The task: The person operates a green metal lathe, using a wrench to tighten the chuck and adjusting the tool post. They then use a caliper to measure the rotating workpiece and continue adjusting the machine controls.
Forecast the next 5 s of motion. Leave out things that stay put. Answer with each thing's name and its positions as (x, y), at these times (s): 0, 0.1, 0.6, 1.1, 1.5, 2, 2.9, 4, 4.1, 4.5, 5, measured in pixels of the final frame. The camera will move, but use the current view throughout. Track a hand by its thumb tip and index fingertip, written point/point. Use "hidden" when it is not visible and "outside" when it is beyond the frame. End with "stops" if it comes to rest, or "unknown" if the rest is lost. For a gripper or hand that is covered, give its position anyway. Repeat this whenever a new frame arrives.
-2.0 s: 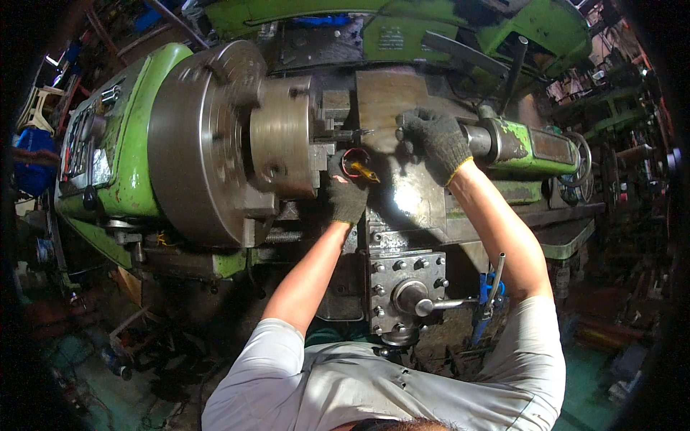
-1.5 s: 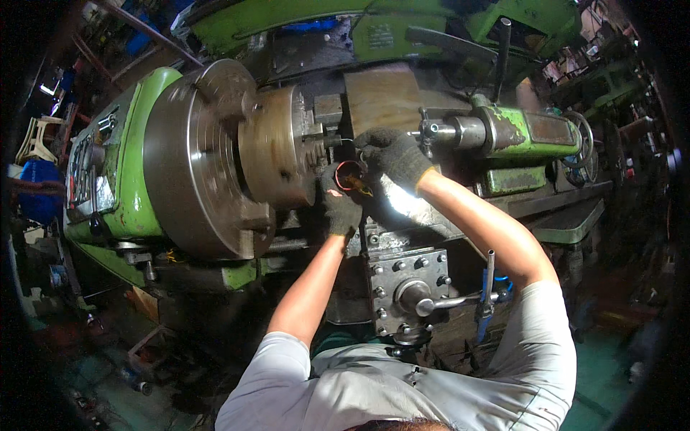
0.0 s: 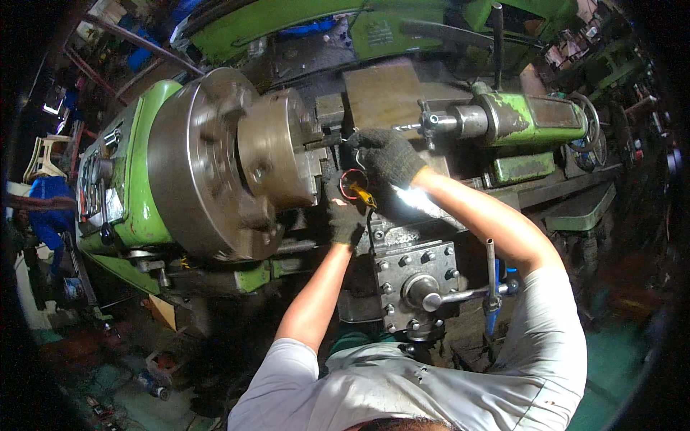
small red oil can: (354, 184) (352, 186) (353, 184) (355, 182) (354, 176) (372, 172) (404, 181) (401, 175) (403, 175) (403, 176) (398, 171)
yellow-handled brush: (363, 195) (360, 196) (361, 193) (365, 191) (365, 182) (386, 183) (406, 193) (400, 173) (398, 176) (398, 183) (423, 171)
thin curved metal wire: (346, 137) (344, 142) (350, 141) (360, 140) (355, 139) hidden hidden hidden hidden hidden hidden
left hand: (366, 196)/(342, 174) (363, 197)/(341, 175) (364, 195)/(343, 175) (368, 191)/(345, 173) (367, 186)/(345, 167) (381, 183)/(365, 161) (393, 183)/(399, 166) (390, 176)/(391, 159) (387, 173)/(391, 158) (389, 174)/(393, 158) (413, 186)/(393, 156)
right hand: (363, 151)/(355, 143) (367, 153)/(357, 145) (375, 155)/(366, 146) (386, 157)/(379, 147) (386, 157)/(375, 146) (425, 160)/(416, 151) (425, 206)/(404, 191) (415, 194)/(411, 176) (413, 199)/(407, 180) (419, 204)/(411, 187) (446, 174)/(440, 164)

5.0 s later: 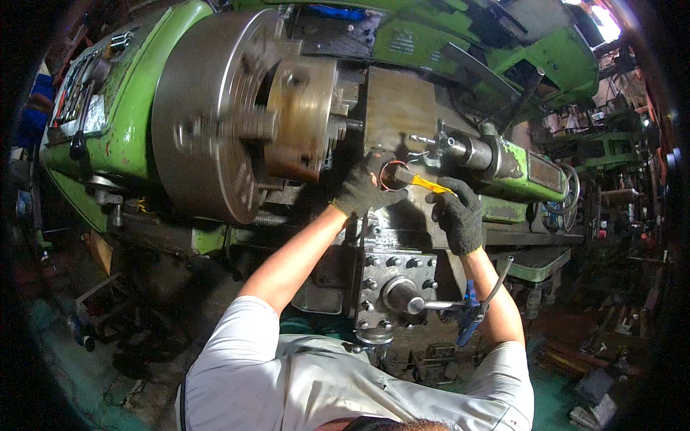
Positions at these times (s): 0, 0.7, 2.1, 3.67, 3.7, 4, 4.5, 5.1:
small red oil can: (394, 176) (387, 173) (405, 148) (406, 155) stops
yellow-handled brush: (423, 183) (407, 181) (439, 141) (432, 153) (433, 153) (429, 143) (437, 138) (441, 143)
left hand: (403, 193)/(393, 160) (399, 191)/(382, 156) (408, 167)/(414, 138) (404, 175)/(408, 141) (403, 175)/(407, 142) (402, 179)/(407, 145) (402, 178)/(407, 140) (399, 178)/(403, 134)
right hand: (443, 193)/(439, 182) (432, 193)/(428, 184) (463, 155)/(461, 146) (454, 173)/(454, 153) (454, 173)/(455, 153) (453, 160)/(453, 145) (462, 148)/(461, 140) (464, 150)/(465, 143)

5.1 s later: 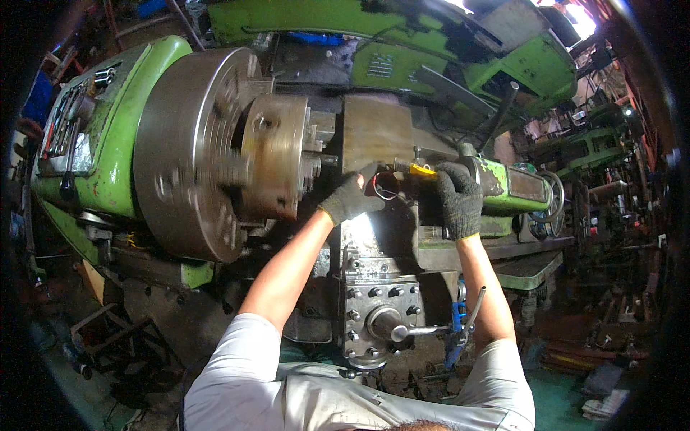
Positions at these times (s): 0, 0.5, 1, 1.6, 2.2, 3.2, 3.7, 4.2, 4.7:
small red oil can: (386, 185) (386, 185) (387, 191) (388, 183) (389, 178) (385, 184) (371, 217) (377, 242) (378, 241)
yellow-handled brush: (417, 169) (410, 170) (393, 190) (417, 179) (412, 162) (401, 182) (392, 218) (392, 239) (394, 234)
left hand: (380, 207)/(380, 162) (378, 204)/(382, 171) (383, 212)/(392, 179) (389, 203)/(389, 169) (385, 197)/(389, 163) (386, 208)/(387, 166) (365, 235)/(370, 200) (339, 215)/(356, 213) (328, 266)/(326, 255)
right hand: (441, 175)/(442, 167) (434, 181)/(433, 170) (412, 202)/(410, 189) (442, 186)/(440, 178) (434, 166)/(433, 158) (421, 198)/(421, 178) (397, 220)/(393, 202) (412, 235)/(422, 205) (456, 336)/(462, 335)

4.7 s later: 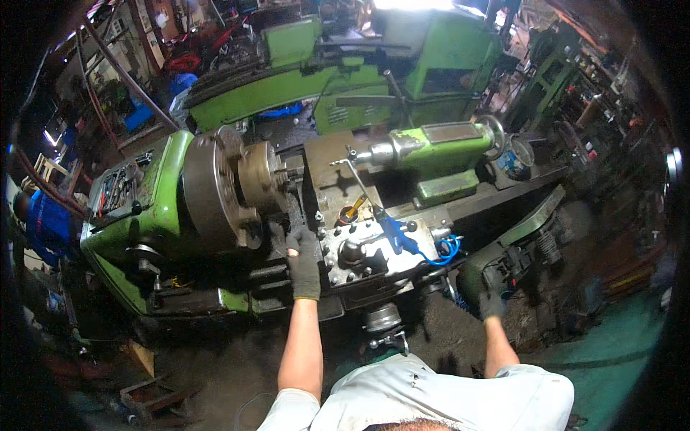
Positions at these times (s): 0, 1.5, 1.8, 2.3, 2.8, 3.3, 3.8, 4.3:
left hand: (311, 234)/(309, 230) (273, 278)/(274, 281) (269, 271)/(271, 272) (265, 273)/(269, 273) (284, 261)/(283, 261) (302, 237)/(296, 239) (313, 231)/(305, 237) (310, 245)/(304, 250)
right hand: (480, 296)/(488, 294) (484, 152)/(480, 142) (487, 125)/(483, 121) (485, 124)/(483, 125) (524, 209)/(525, 213) (492, 292)/(491, 288) (489, 291)/(486, 286) (490, 151)/(493, 149)

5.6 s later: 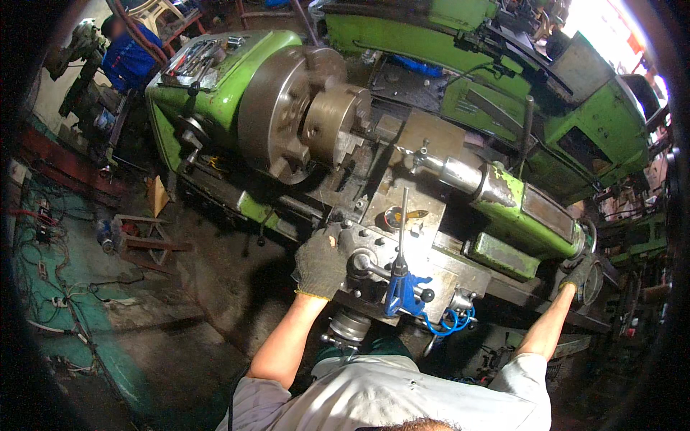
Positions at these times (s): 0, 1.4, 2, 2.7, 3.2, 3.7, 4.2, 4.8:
metal tailstock handwheel: (584, 241) (582, 239) (583, 239) (580, 238) (578, 237) (573, 269) stops
left hand: (346, 233)/(338, 233) (350, 234)/(341, 232) (351, 247)/(341, 220) (353, 253)/(344, 232) (359, 253)/(344, 228) (345, 242)/(336, 223) (264, 307)/(261, 302) (267, 327)/(263, 319)
right hand: (595, 248)/(586, 247) (590, 248)/(581, 248) (598, 243)/(590, 244) (595, 244)/(584, 244) (593, 239)/(585, 239) (565, 279)/(570, 277) (478, 332)/(479, 330) (449, 275)/(462, 258)

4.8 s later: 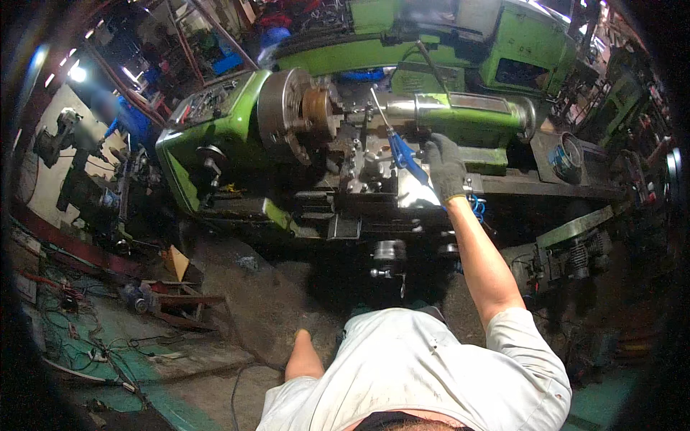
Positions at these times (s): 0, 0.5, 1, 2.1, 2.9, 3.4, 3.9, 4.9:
left hand: (320, 322)/(314, 317) (311, 336)/(306, 332) (302, 299)/(299, 295) (313, 303)/(308, 307) (317, 297)/(317, 296) (321, 285)/(318, 289) (321, 283)/(320, 284) (294, 232)/(290, 233)
right hand: (431, 145)/(435, 137) (415, 139)/(419, 133) (425, 147)/(428, 138) (418, 139)/(420, 137) (420, 142)/(421, 138) (427, 143)/(428, 137) (429, 144)/(429, 138) (430, 151)/(432, 141)

